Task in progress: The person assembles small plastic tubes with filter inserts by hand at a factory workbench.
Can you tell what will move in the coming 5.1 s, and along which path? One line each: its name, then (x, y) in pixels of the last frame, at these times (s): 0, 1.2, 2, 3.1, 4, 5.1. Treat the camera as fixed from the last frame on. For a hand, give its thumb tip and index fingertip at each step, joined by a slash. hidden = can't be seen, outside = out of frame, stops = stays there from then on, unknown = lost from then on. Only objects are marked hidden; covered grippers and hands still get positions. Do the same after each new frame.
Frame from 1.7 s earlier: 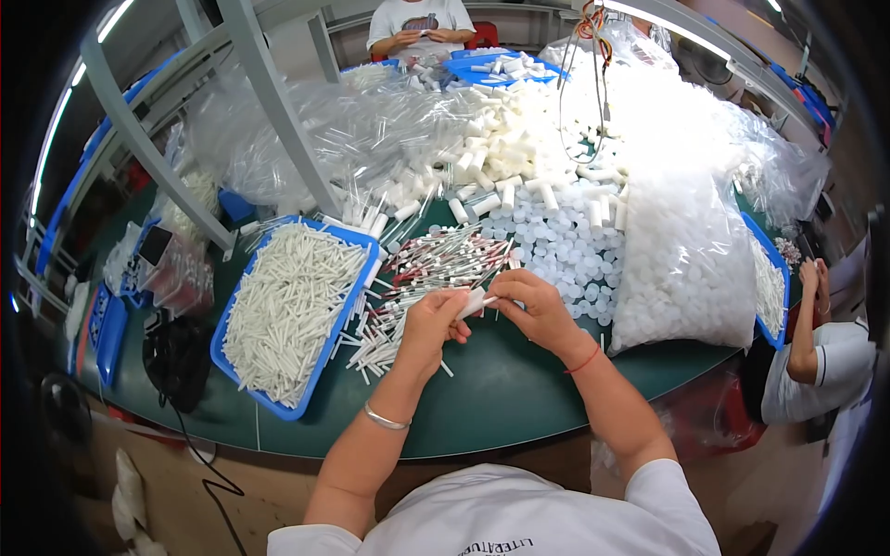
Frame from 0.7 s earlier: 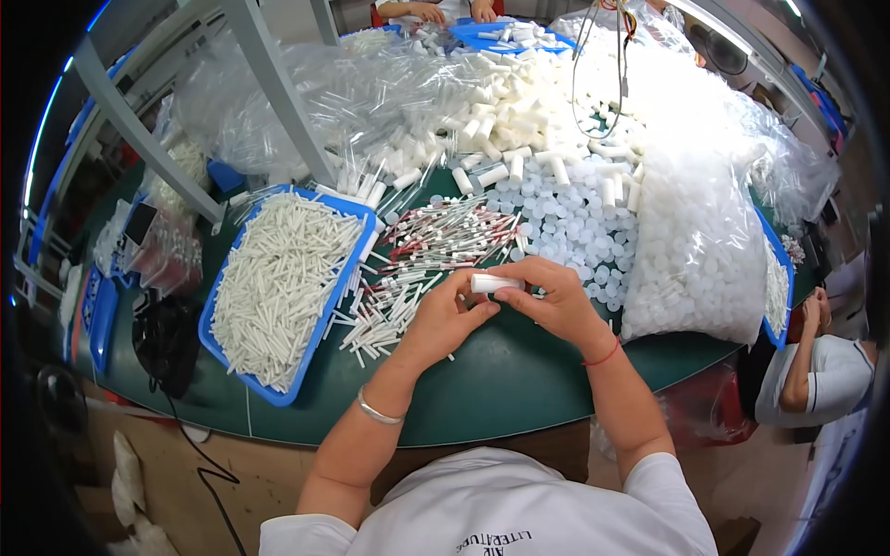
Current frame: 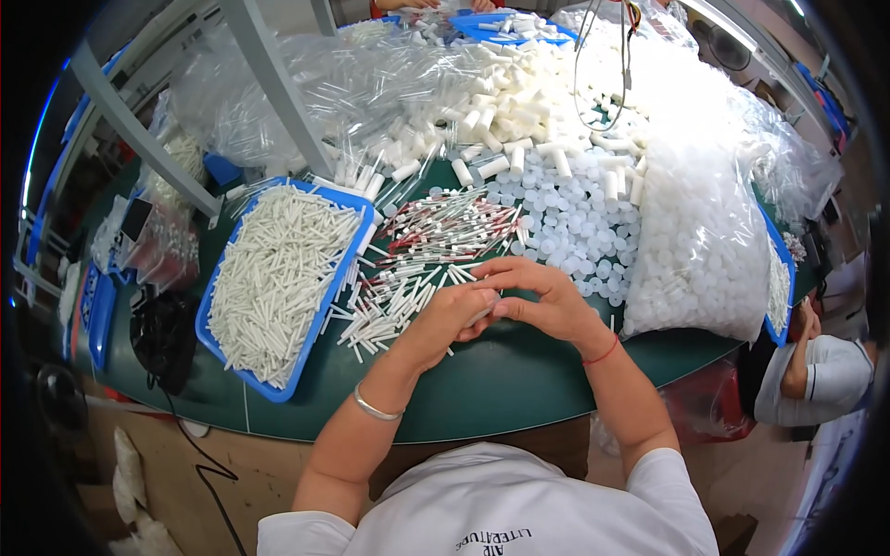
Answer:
left hand: (490, 288)/(490, 313) (481, 272)/(494, 313) (459, 255)/(497, 285) (539, 334)/(554, 321) (478, 341)/(469, 289) (489, 305)/(490, 286)
right hand: (497, 315)/(487, 278) (499, 281)/(468, 272) (482, 338)/(471, 268) (600, 381)/(618, 355) (491, 285)/(494, 262) (446, 217)/(447, 218)

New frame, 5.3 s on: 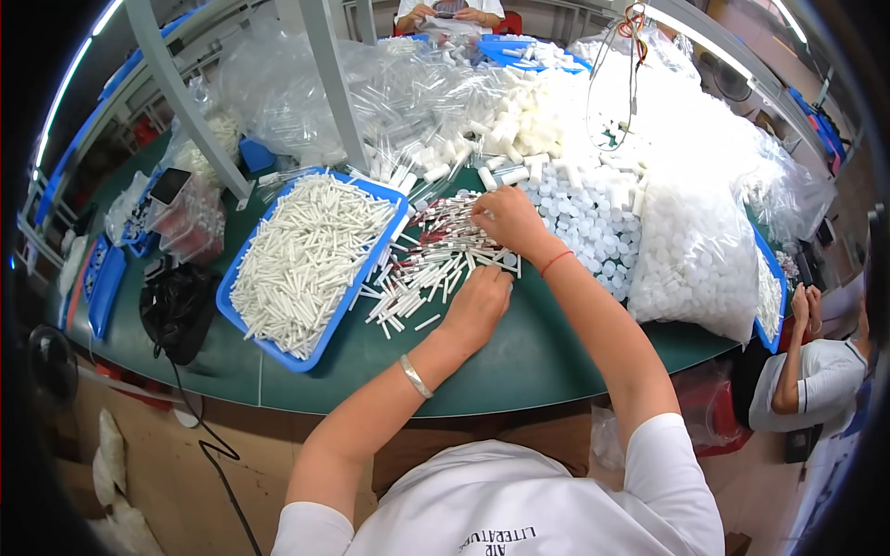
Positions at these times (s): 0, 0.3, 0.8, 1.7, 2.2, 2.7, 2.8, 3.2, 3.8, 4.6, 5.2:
translucent round cap: hidden (496, 279) (474, 257) (485, 263) (494, 274) (492, 276) (496, 279) (493, 283) (508, 255) (520, 247) (524, 248)
thin white wired insert: hidden (492, 218) (499, 233) (512, 263) (509, 271) (516, 276) (521, 277) (507, 280) (521, 257) (541, 239) (541, 238)
left hand: (507, 293)/(509, 276) (498, 285)/(499, 270) (468, 259)/(474, 248) (476, 262)/(488, 253) (488, 275)/(493, 267) (485, 273)/(492, 272) (488, 274)/(495, 274) (485, 275)/(491, 280) (494, 263)/(490, 253) (507, 266)/(508, 252) (509, 262)/(513, 254)
right hand: (477, 216)/(479, 217) (476, 225)/(481, 222) (500, 225)/(497, 218) (502, 266)/(504, 265) (507, 276)/(510, 273) (508, 281)/(504, 270) (508, 279)/(504, 268) (509, 281)/(513, 278) (520, 260)/(522, 253) (539, 242)/(539, 239) (539, 242)/(538, 238)

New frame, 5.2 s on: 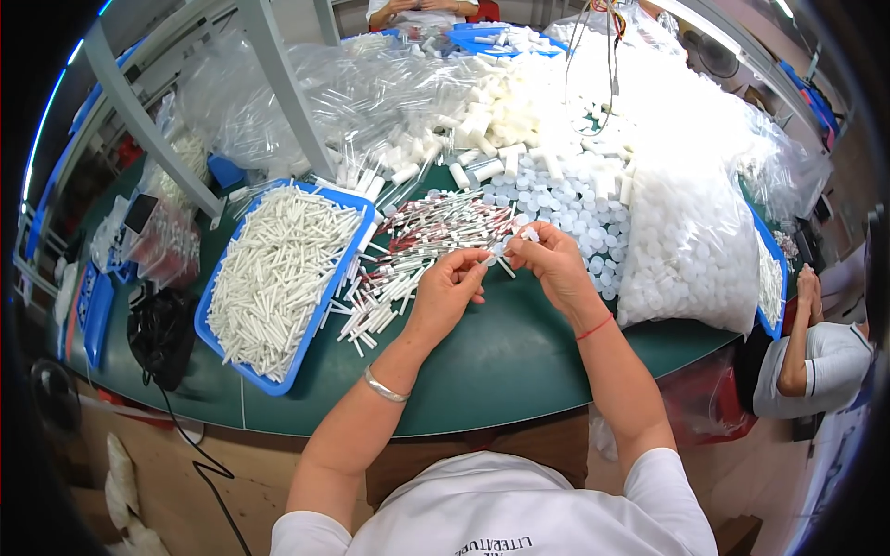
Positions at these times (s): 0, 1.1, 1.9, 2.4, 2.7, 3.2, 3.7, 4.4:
white plastic tube: (459, 175) (459, 175) (478, 211) (491, 238) (486, 263) (474, 268) (488, 262) (512, 233)
thin white wired insert: (517, 238) (499, 263) (516, 234) (516, 224) (494, 248) hidden hidden hidden
left hand: (484, 266)/(489, 256) (481, 274)/(479, 269) (451, 184)/(460, 179) (490, 239)/(499, 234) (490, 270)/(488, 255) (470, 268)/(474, 256) (474, 235)/(465, 219) (466, 229)/(465, 213)
right hand: (515, 243)/(514, 238) (495, 268)/(496, 267) (525, 247)/(524, 241) (522, 239)/(521, 228) (500, 261)/(500, 247) (498, 270)/(493, 257) (496, 278)/(492, 251) (512, 247)/(514, 227)

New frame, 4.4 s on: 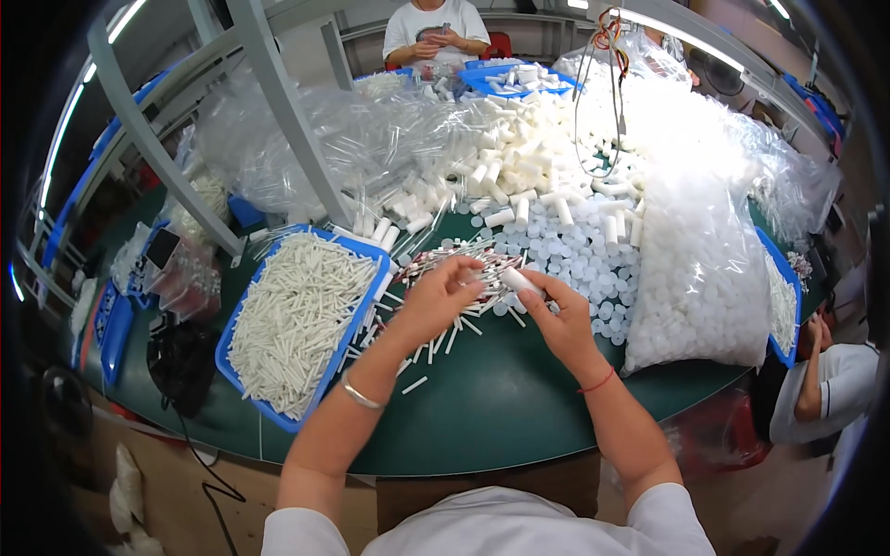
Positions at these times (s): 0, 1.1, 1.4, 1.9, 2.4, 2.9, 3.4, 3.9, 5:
white plastic tube: (520, 284) (499, 325) (493, 336) (490, 348) (479, 357) (522, 417) (640, 483) hidden hidden
left hand: (475, 280)/(475, 263) (484, 327)/(488, 339) (485, 323)/(495, 345) (485, 330)/(491, 360) (479, 317)/(493, 348) (500, 351)/(533, 395) (536, 391)/(544, 390) (468, 339)/(474, 327) (465, 333)/(470, 326)
right hand: (520, 298)/(522, 278) (486, 350)/(483, 324) (489, 346)/(481, 323) (485, 355)/(464, 333) (493, 333)/(464, 318) (521, 432)/(528, 377) (623, 497)/(642, 466) (611, 467)/(617, 446) (489, 303)/(490, 300)

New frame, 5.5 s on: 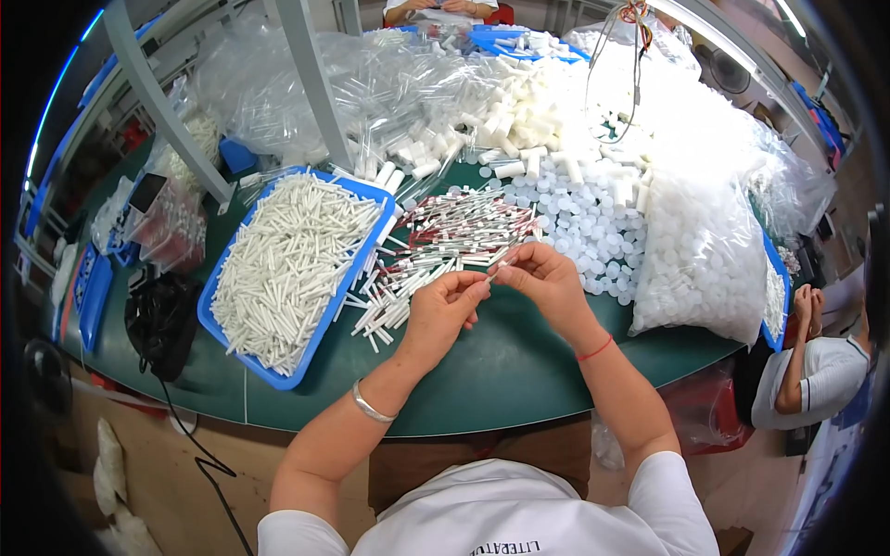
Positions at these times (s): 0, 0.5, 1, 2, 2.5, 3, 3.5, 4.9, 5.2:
white plastic tube: (509, 170) (509, 170) (509, 170) (509, 170) (509, 170) (509, 170) (509, 170) (515, 165) (528, 215)
thin white wired insert: (499, 267) (506, 264) (553, 232) (531, 259) (525, 275) (543, 240) (553, 231) (543, 232) (552, 226)
translucent round cap: hidden hidden hidden (485, 252) (495, 273) (534, 239) (545, 227) hidden hidden
left hand: (486, 286)/(488, 281) (495, 279)/(489, 268) (502, 264)/(502, 257) (478, 255)/(482, 240) (493, 274)/(493, 265) (515, 224)/(511, 215) (455, 157)/(452, 149) (497, 179)/(493, 169) (511, 226)/(511, 222)
right hand: (505, 271)/(503, 264) (518, 263)/(515, 266) (562, 224)/(555, 224) (527, 262)/(526, 255) (514, 277)/(516, 272) (542, 247)/(539, 255) (555, 233)/(552, 239) (544, 233)/(541, 244) (548, 236)/(546, 225)

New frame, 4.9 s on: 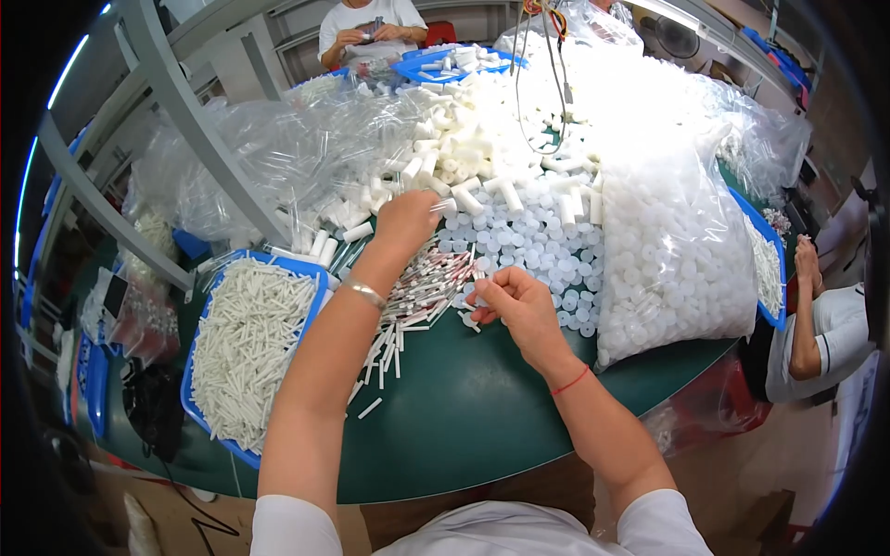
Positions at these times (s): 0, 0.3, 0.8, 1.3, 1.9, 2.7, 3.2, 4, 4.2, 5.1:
white plastic tube: (445, 207) (449, 273) (418, 350) (419, 352) (429, 331) (409, 376) (424, 373) (407, 381) (406, 385) hidden
thin white wired insert: (480, 279) (486, 272) (440, 322) hidden hidden hidden hidden hidden hidden hidden
left hand: (435, 222)/(430, 212) (443, 281)/(447, 273) (429, 344)/(426, 328) (420, 343)/(421, 330) (424, 350)/(422, 324) (442, 360)/(434, 364) (429, 349)/(448, 370) (417, 333)/(445, 367) (408, 325)/(448, 357) (374, 407)/(371, 398)
right hand: (481, 281)/(482, 291) (482, 285)/(479, 273) (442, 331)/(445, 323) (456, 337)/(445, 325) (452, 340)/(447, 315) (439, 380)/(421, 344) (428, 377)/(416, 345) (435, 346)/(408, 332) (436, 400)/(416, 331) (608, 495)/(625, 474)

